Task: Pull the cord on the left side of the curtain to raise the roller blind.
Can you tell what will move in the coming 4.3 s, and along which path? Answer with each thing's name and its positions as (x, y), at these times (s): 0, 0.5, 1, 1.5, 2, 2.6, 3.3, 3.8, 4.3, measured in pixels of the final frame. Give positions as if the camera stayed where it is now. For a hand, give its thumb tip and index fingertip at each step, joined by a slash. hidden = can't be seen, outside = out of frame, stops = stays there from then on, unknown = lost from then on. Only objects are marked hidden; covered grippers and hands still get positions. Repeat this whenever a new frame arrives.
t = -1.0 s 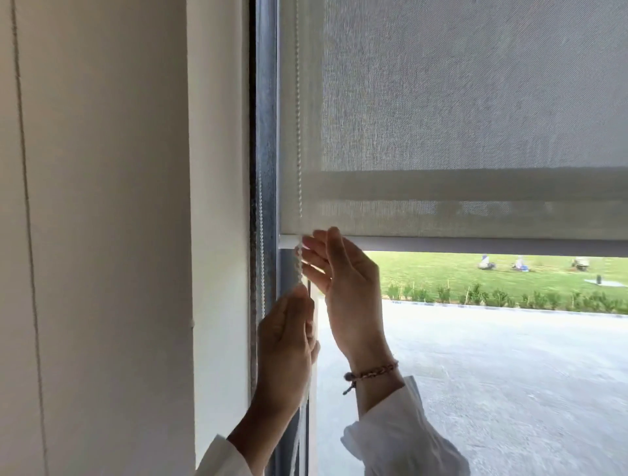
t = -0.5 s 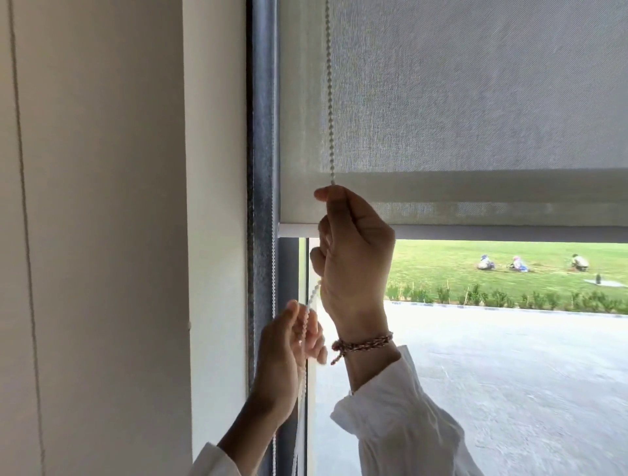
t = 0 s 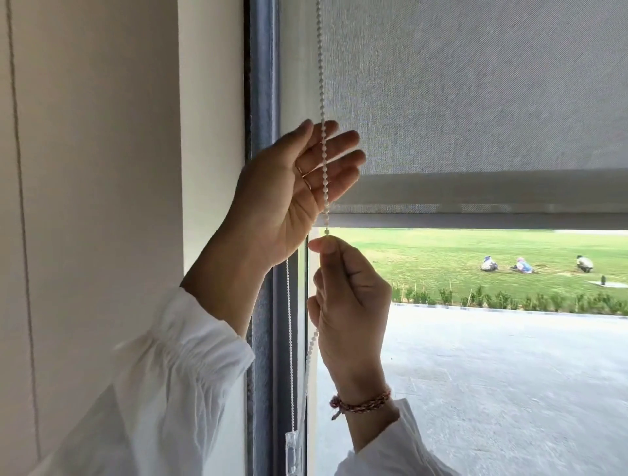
white beaded pull cord: (327, 221) (303, 162) (281, 179) (276, 192) (274, 201) (273, 201) (272, 204) (271, 203) (281, 198)
grey roller blind: (456, 114) (456, 107) (451, 103) (456, 96) (463, 87) stops
left hand: (310, 127)/(346, 129) (308, 169)/(317, 188) (283, 187)/(297, 211) (277, 202)/(295, 227) (276, 212)/(293, 239) (275, 212)/(296, 243) (273, 217)/(293, 248) (272, 217)/(288, 240) (284, 210)/(302, 209)
right hand: (326, 246)/(306, 253) (319, 289)/(299, 295) (300, 305)/(280, 313) (299, 312)/(280, 319) (299, 321)/(282, 331) (300, 321)/(284, 326) (298, 321)/(283, 328) (295, 314)/(283, 324) (312, 287)/(303, 299)

